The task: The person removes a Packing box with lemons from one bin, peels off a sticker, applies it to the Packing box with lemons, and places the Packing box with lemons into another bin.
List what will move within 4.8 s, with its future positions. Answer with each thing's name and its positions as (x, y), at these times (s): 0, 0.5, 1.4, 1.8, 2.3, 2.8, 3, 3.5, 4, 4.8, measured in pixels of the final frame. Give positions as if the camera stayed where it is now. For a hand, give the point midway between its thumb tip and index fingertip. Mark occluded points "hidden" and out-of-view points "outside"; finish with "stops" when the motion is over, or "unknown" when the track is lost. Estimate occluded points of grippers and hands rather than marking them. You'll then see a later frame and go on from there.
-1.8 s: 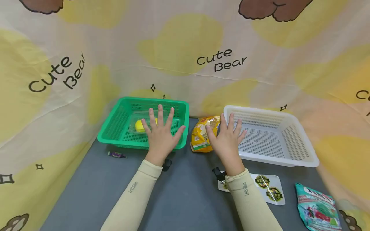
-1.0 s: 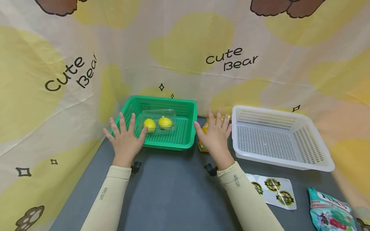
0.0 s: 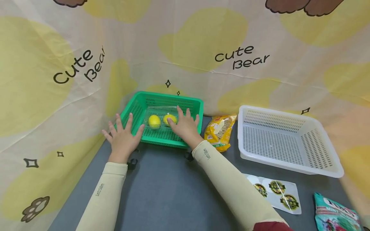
clear plastic box of lemons: (162, 118) (162, 118) (168, 114) (167, 111) (177, 106) (211, 132) (218, 154) (210, 174) (204, 176) (204, 176)
right hand: (171, 112) (171, 115) (179, 108) (180, 106) (194, 103) (232, 134) (240, 157) (229, 179) (221, 179) (221, 179)

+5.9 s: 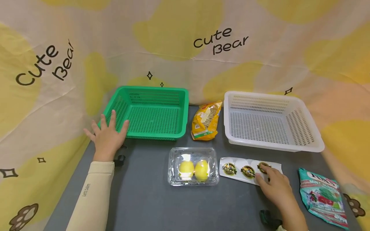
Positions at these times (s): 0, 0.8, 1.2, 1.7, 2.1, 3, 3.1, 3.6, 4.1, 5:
round black and gold sticker: (248, 171) (248, 171) (248, 171) (248, 172) (247, 172) (252, 170) (251, 169) (242, 164) (206, 163) (193, 161)
left hand: (118, 116) (223, 155) (255, 197) (245, 196) unknown
right hand: (256, 169) (254, 171) (253, 171) (251, 171) (250, 173) (257, 171) (257, 170) (247, 165) (210, 162) (197, 155)

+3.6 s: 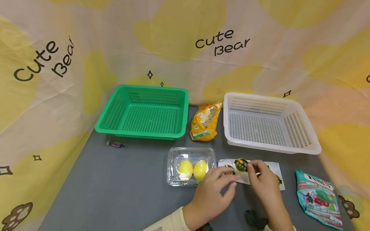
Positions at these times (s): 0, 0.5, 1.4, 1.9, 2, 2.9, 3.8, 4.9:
round black and gold sticker: (241, 165) (206, 163) (192, 161) stops
left hand: (236, 181) (202, 162) (188, 162) (177, 155) (177, 155) (176, 152) (180, 154) (181, 155)
right hand: (246, 166) (209, 162) (196, 155) (198, 154) (199, 153) (234, 136) (311, 127) (305, 129)

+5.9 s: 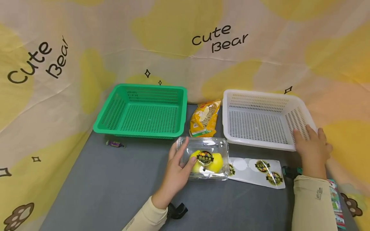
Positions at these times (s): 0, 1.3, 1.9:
clear plastic box of lemons: (202, 158) (264, 117) (261, 124)
round black and gold sticker: (205, 158) (265, 111) (260, 119)
left hand: (191, 148) (254, 100) (251, 107)

